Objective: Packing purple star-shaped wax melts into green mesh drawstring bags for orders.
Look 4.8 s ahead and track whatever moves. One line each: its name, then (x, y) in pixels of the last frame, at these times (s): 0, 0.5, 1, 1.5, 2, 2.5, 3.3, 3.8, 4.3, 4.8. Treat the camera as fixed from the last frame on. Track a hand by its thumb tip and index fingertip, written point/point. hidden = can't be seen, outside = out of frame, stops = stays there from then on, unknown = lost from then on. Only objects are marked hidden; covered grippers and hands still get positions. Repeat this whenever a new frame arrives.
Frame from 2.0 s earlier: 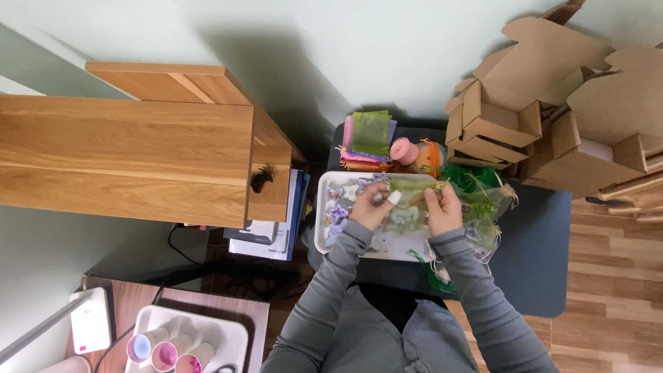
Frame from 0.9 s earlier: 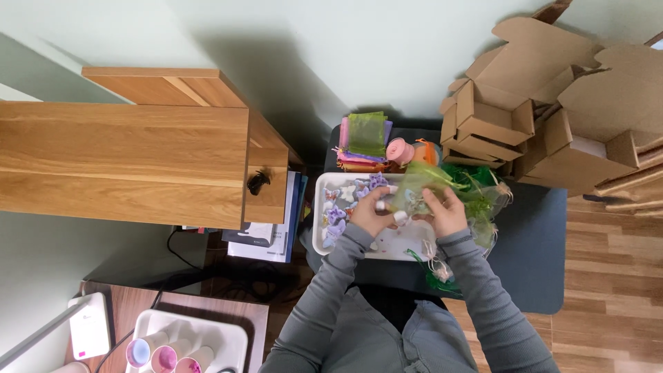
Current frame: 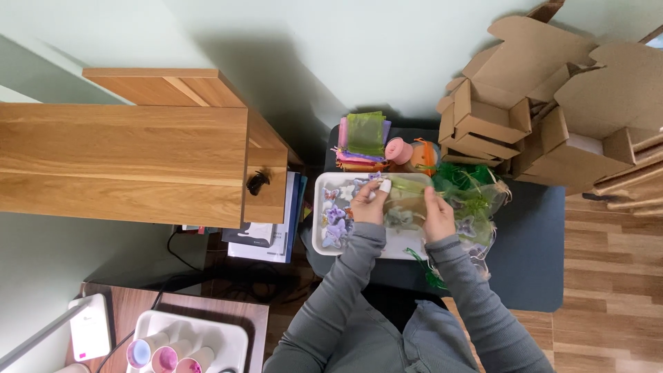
green mesh bag with pale star wax melt: (405, 202) (405, 208) (427, 192) (462, 186) stops
green mesh drawstring bag: (365, 134) (365, 134) (365, 134) (365, 134) (365, 134) (365, 134) (366, 134) (360, 135) (374, 153) (388, 198)
left hand: (386, 186)/(384, 181) (367, 183)/(365, 186) (388, 178)/(385, 174) (441, 164)/(438, 161) (426, 197)/(424, 188) (365, 170)/(358, 154) (346, 163)/(339, 146) (346, 160)/(339, 145) (372, 167)/(362, 162) (386, 198)/(381, 197)
right hand: (430, 191)/(417, 192) (457, 188)/(431, 178) (493, 190)/(465, 194) (531, 183)/(506, 185) (532, 191)/(523, 191) (412, 174)/(415, 166) (362, 156)/(362, 149) (361, 151)/(362, 150) (381, 160)/(381, 158) (395, 192)/(398, 188)

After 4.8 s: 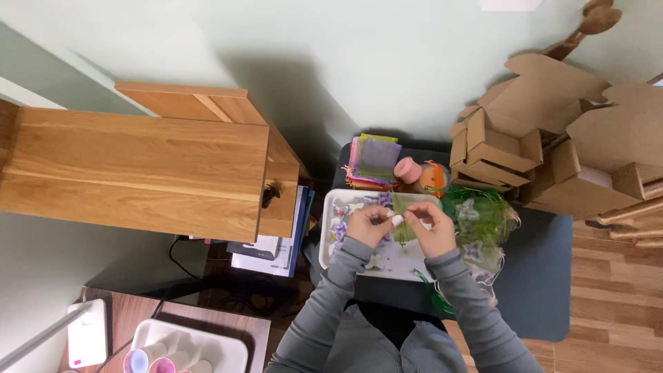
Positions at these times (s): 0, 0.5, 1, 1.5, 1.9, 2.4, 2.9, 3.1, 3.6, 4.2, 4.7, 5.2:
green mesh drawstring bag: (400, 220) (410, 231) (394, 232) (394, 255) (379, 250) (371, 249) (369, 245) (371, 240) (374, 233) (376, 233) (379, 238) (374, 246)
white butterfly wax melt: hidden hidden hidden (423, 227) (423, 227) (423, 227) (423, 227) (423, 227) (419, 223) (404, 220) hidden hidden
left hand: (398, 220)/(392, 219) (406, 241)/(400, 239) (394, 236)/(383, 237) (390, 247)/(382, 244) (383, 282)/(385, 225) (378, 266)/(377, 216) (379, 262)/(367, 204) (379, 261)/(362, 205) (378, 250)/(359, 204) (381, 249)/(360, 203) (389, 251)/(370, 205) (389, 249)/(364, 205)
right hand: (407, 215)/(410, 210) (419, 230)/(416, 228) (409, 245)/(412, 237) (393, 274)/(388, 263) (383, 277)/(375, 255) (386, 273)/(366, 249) (384, 256)/(379, 248) (384, 254)/(379, 246) (420, 230)/(421, 212) (401, 228)/(410, 206) (385, 247)/(377, 234) (383, 246)/(381, 238)

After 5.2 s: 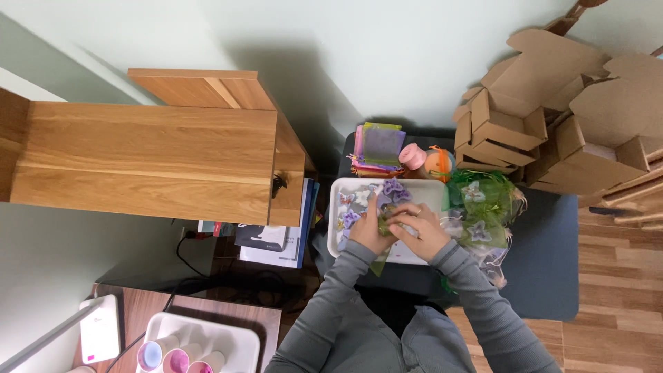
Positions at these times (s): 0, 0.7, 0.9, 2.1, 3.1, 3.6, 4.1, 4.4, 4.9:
green mesh drawstring bag: (384, 231) (394, 237) (395, 234) (403, 216) (395, 223) (409, 215) (487, 198) (485, 200) (488, 194)
white butterfly wax melt: hidden (396, 233) (396, 236) (405, 224) (393, 233) (415, 224) (496, 198) (488, 199) (492, 194)
left hand: (399, 233)/(373, 192) (392, 220)/(386, 204) (393, 218)/(389, 200) (403, 237)/(388, 202) (352, 194)/(359, 195) (372, 193)/(378, 193) (442, 221)/(439, 205) (454, 229)/(449, 218) (409, 208)/(407, 199)
right hand: (394, 230)/(391, 222) (410, 215)/(406, 212) (409, 214)/(405, 210) (422, 203)/(417, 202) (448, 200)/(426, 205) (423, 230)/(419, 216) (501, 203)/(512, 200) (494, 203)/(508, 201) (511, 194)/(515, 187)

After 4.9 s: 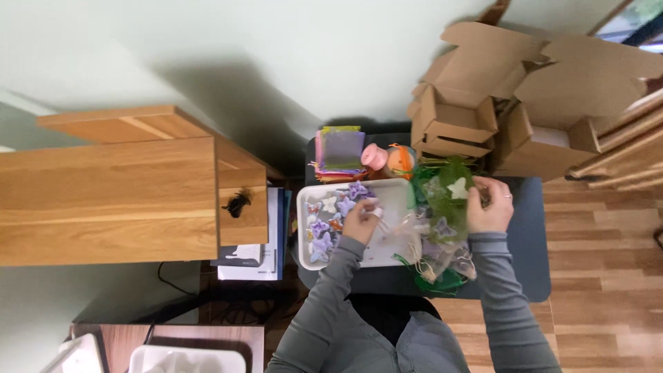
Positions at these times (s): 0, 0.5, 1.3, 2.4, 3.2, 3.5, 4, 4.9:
green mesh drawstring bag: (343, 149) (343, 149) (341, 145) (366, 200) (321, 189) (326, 196) (343, 206) (347, 217)
purple mesh drawstring bag: hidden hidden hidden (314, 203) (358, 204) (349, 197) stops
left hand: (379, 212)/(377, 202) (344, 191)/(329, 170) (332, 179)/(317, 162) (342, 206)/(339, 201) (297, 203)/(292, 203) (301, 206)/(296, 205) (334, 221)/(323, 214) (356, 232)/(336, 201)
right hand: (474, 189)/(477, 181) (356, 182)/(354, 174) (340, 162)/(340, 159) (380, 197)/(380, 197) (422, 192)/(418, 182) (413, 193)/(413, 174) (344, 215)/(347, 197) (358, 216)/(350, 212)

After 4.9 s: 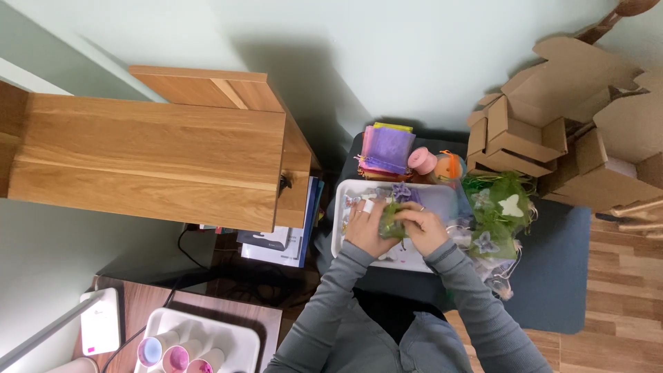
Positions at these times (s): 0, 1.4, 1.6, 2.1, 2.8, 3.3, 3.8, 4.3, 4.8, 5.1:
green mesh drawstring bag: (391, 220) (382, 204) (387, 207) (386, 206) (403, 210) (403, 210) (399, 218) (407, 214) (498, 200) (498, 202)
purple star-shaped wax melt: (401, 192) (397, 200) (395, 204) (395, 206) (396, 209) (394, 213) (392, 219) (406, 223) (498, 196) (501, 199)
left hand: (400, 236)/(386, 201) (388, 221)/(374, 188) (395, 219)/(381, 188) (399, 212)/(379, 187) (387, 192)/(388, 200) (375, 186)/(382, 195) (368, 182)/(380, 184) (370, 183)/(377, 186) (448, 208)/(452, 202) (451, 212)/(453, 203)
right hand: (403, 221)/(396, 215) (399, 207)/(397, 189) (401, 212)/(390, 190) (397, 214)/(399, 208) (428, 202)/(426, 191) (441, 200)/(436, 189) (456, 201)/(453, 189) (415, 232)/(412, 218) (509, 206)/(511, 199) (511, 210)/(524, 207)

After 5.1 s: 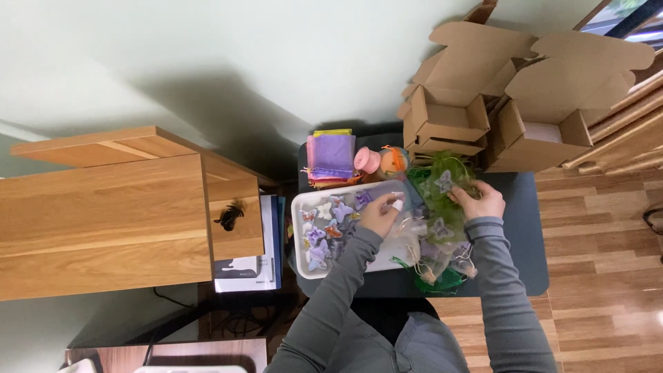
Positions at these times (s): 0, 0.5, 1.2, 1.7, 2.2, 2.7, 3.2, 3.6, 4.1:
green mesh drawstring bag: (446, 182) (420, 187) (388, 193) stops
purple star-shaped wax melt: (445, 181) (414, 190) hidden hidden hidden hidden hidden hidden (373, 211)
purple mesh drawstring bag: (404, 194) (404, 194) (380, 216) (377, 214) (375, 215) (364, 220) (343, 223) (336, 221) (339, 229)
left hand: (401, 205)/(402, 195) (358, 205)/(355, 195) (362, 222)/(367, 212) (355, 219)/(353, 210) (363, 223)/(364, 210) (357, 225)/(355, 216) (327, 222)/(324, 219) (337, 224)/(328, 217) (348, 259)/(320, 201)
right hand: (456, 190)/(468, 184) (442, 184)/(459, 173) (372, 225)/(380, 221) (371, 211)/(377, 212) (380, 212)/(385, 213) (365, 216)/(363, 216) (365, 213)/(367, 212) (343, 228)/(339, 221) (356, 232)/(347, 216)

